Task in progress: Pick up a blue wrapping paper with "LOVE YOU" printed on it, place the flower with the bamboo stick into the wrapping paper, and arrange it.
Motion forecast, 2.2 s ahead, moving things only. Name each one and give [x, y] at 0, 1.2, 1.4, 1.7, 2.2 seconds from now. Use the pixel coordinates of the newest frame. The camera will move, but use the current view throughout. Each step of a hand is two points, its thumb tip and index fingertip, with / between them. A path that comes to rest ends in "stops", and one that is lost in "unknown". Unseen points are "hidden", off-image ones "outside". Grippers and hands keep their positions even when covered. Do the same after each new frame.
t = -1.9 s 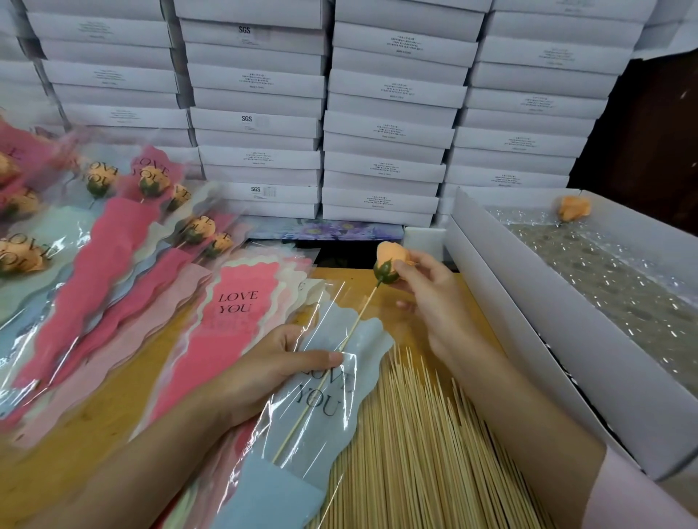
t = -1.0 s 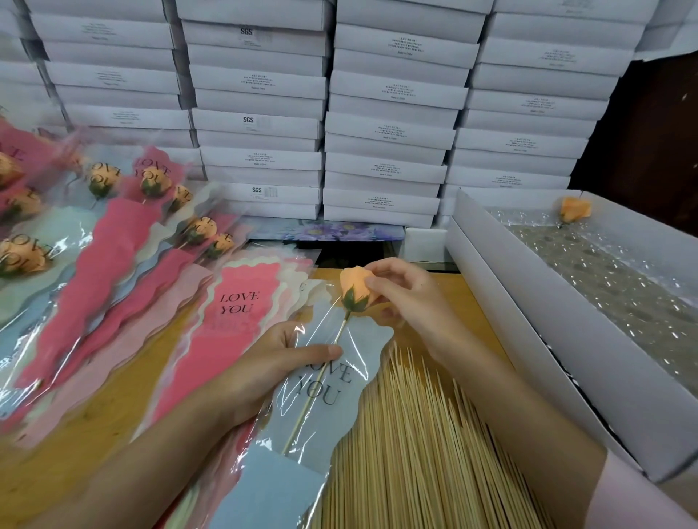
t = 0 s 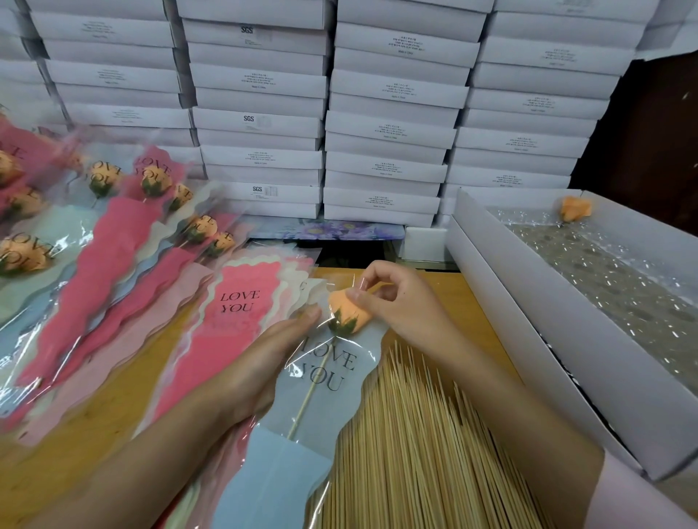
orange flower on a bamboo stick: [348, 312] [334, 356] stops
left hand: [324, 307]/[343, 305] [327, 323]/[346, 343] [326, 319]/[342, 344] [326, 317]/[344, 330] [338, 337]/[355, 317]
right hand: [344, 290]/[355, 295] [328, 316]/[359, 317] [335, 333]/[366, 323] [335, 324]/[355, 328] [347, 304]/[372, 306]

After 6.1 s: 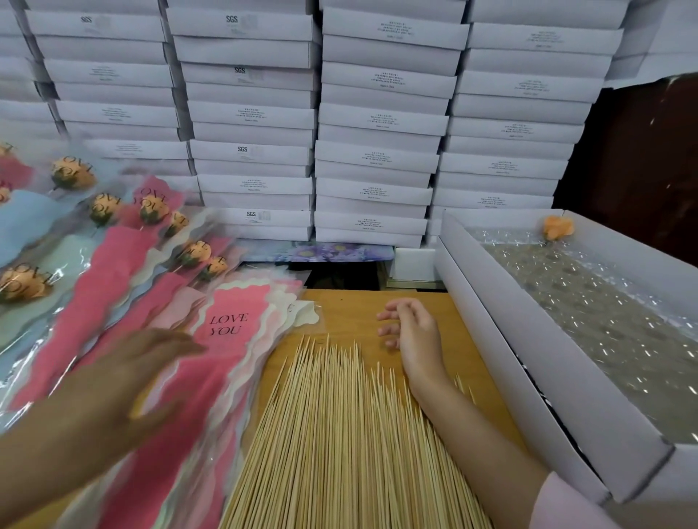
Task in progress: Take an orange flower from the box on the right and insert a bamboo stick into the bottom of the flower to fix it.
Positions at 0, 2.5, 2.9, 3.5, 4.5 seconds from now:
orange flower head: [557, 228] hidden hidden [563, 155] [324, 358]

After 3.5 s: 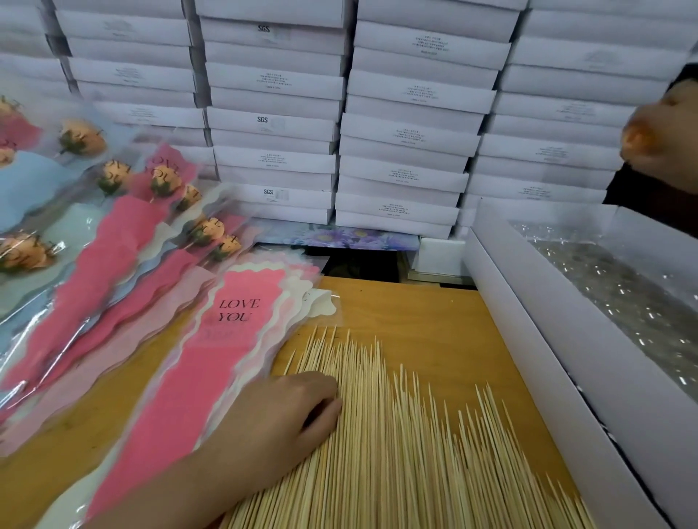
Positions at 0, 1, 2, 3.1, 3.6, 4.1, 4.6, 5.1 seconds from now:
orange flower head: [639, 140] [343, 359] [310, 326] [308, 329] [312, 330] [323, 335] stops
bamboo stick: hidden hidden hidden [390, 449] [365, 458] [340, 477] [342, 474] [343, 472]
left hand: [345, 396]/[322, 413] [343, 387]/[346, 336] [315, 346]/[316, 324] [308, 344]/[308, 314] [309, 346]/[321, 329] [319, 345]/[335, 332] stops
right hand: [597, 175]/[604, 171] [334, 371]/[328, 340] [368, 379]/[357, 339] [380, 337]/[387, 313] [341, 373]/[345, 370] [325, 395]/[327, 367] [327, 392]/[321, 374] [326, 395]/[319, 378]

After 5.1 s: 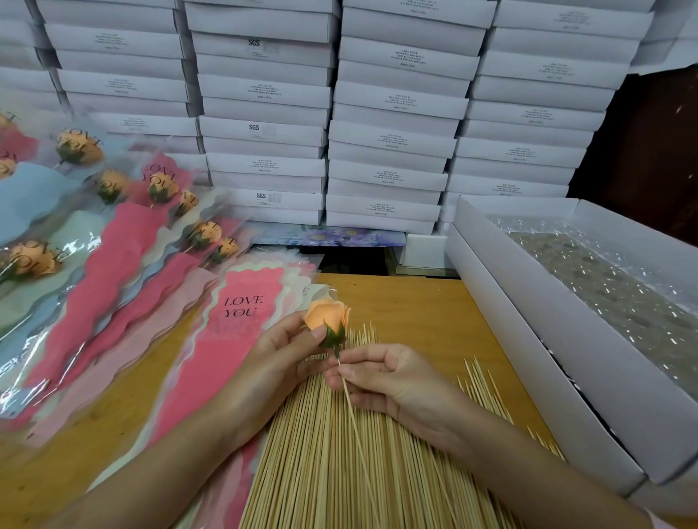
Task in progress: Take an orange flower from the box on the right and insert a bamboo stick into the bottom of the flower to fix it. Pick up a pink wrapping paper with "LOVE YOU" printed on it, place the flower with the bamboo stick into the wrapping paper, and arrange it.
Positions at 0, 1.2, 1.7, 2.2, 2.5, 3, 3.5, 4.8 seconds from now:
orange flower head: [328, 321] [296, 287] [235, 250] [379, 209] [391, 221] [388, 223] [398, 222] [437, 226]
bamboo stick: [356, 434] [376, 420] [358, 396] [397, 331] [402, 337] [400, 337] [405, 342] [417, 357]
pink LOVE YOU wrapper: [201, 384] [201, 384] [201, 384] [201, 384] [201, 384] [194, 402] [195, 390] [286, 482]
left hand: [324, 331]/[340, 316] [293, 297]/[301, 290] [233, 257]/[245, 246] [225, 313]/[205, 300] [234, 326]/[215, 305] [215, 313]/[218, 299] [221, 296]/[247, 285] [299, 396]/[347, 322]
right hand: [338, 369]/[328, 358] [334, 364]/[317, 359] [328, 361]/[307, 399] [387, 314]/[368, 330] [394, 316]/[374, 331] [393, 317]/[373, 333] [398, 314]/[376, 326] [418, 309]/[397, 317]

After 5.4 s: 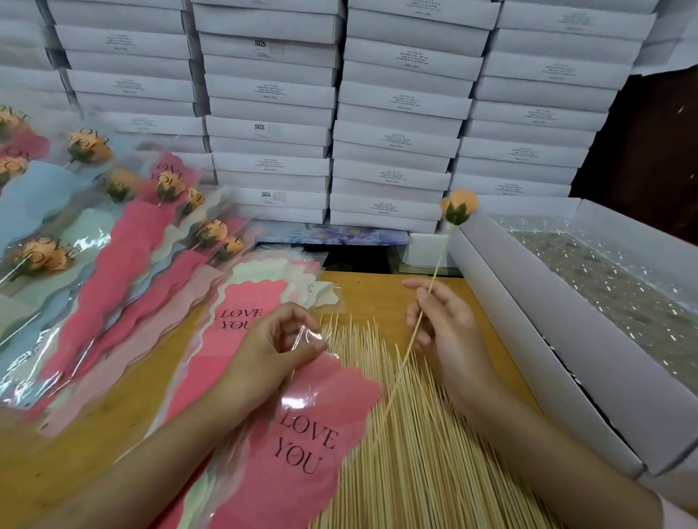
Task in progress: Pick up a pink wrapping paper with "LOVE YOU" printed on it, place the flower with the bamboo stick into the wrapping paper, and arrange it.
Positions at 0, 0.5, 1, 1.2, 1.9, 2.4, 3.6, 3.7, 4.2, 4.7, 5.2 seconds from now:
orange flower head: [458, 206] [622, 99] [504, 168] [451, 201] [395, 225] [412, 203] [393, 264] [388, 270] [388, 275] [368, 297] [357, 312]
bamboo stick: [413, 338] [463, 225] [413, 280] [380, 317] [335, 359] [350, 348] [323, 390] [320, 396] [326, 391] [315, 403] [308, 408]
pink LOVE YOU wrapper: [286, 480] [296, 479] [294, 476] [294, 475] [276, 464] [293, 458] [292, 458] [290, 457] [291, 458] [287, 456] [283, 453]
left hand: [324, 344]/[316, 334] [326, 343]/[326, 335] [324, 339]/[323, 340] [324, 339]/[321, 340] [311, 319]/[304, 325] [341, 382]/[349, 352] [340, 392]/[346, 353] [340, 391]/[348, 351] [346, 393]/[328, 349] [333, 390]/[328, 342] [345, 378]/[346, 332]
right hand: [419, 289]/[399, 282] [465, 214]/[449, 207] [431, 250]/[408, 252] [401, 271]/[381, 278] [343, 310]/[341, 316] [358, 293]/[357, 278] [361, 304]/[350, 308] [355, 310]/[342, 317] [395, 270]/[393, 255] [375, 287]/[373, 282] [363, 296]/[362, 298]

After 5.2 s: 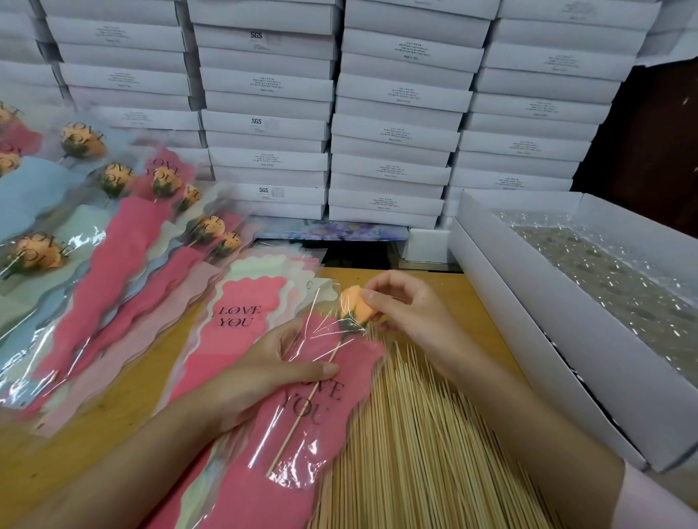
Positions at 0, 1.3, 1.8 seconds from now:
orange flower head: [356, 309] [335, 340] [337, 345]
bamboo stick: [306, 406] [294, 408] [292, 412]
left hand: [344, 376]/[345, 329] [315, 330]/[335, 333] [314, 335]/[338, 341]
right hand: [362, 292]/[361, 295] [356, 301]/[368, 309] [340, 332]/[356, 327]

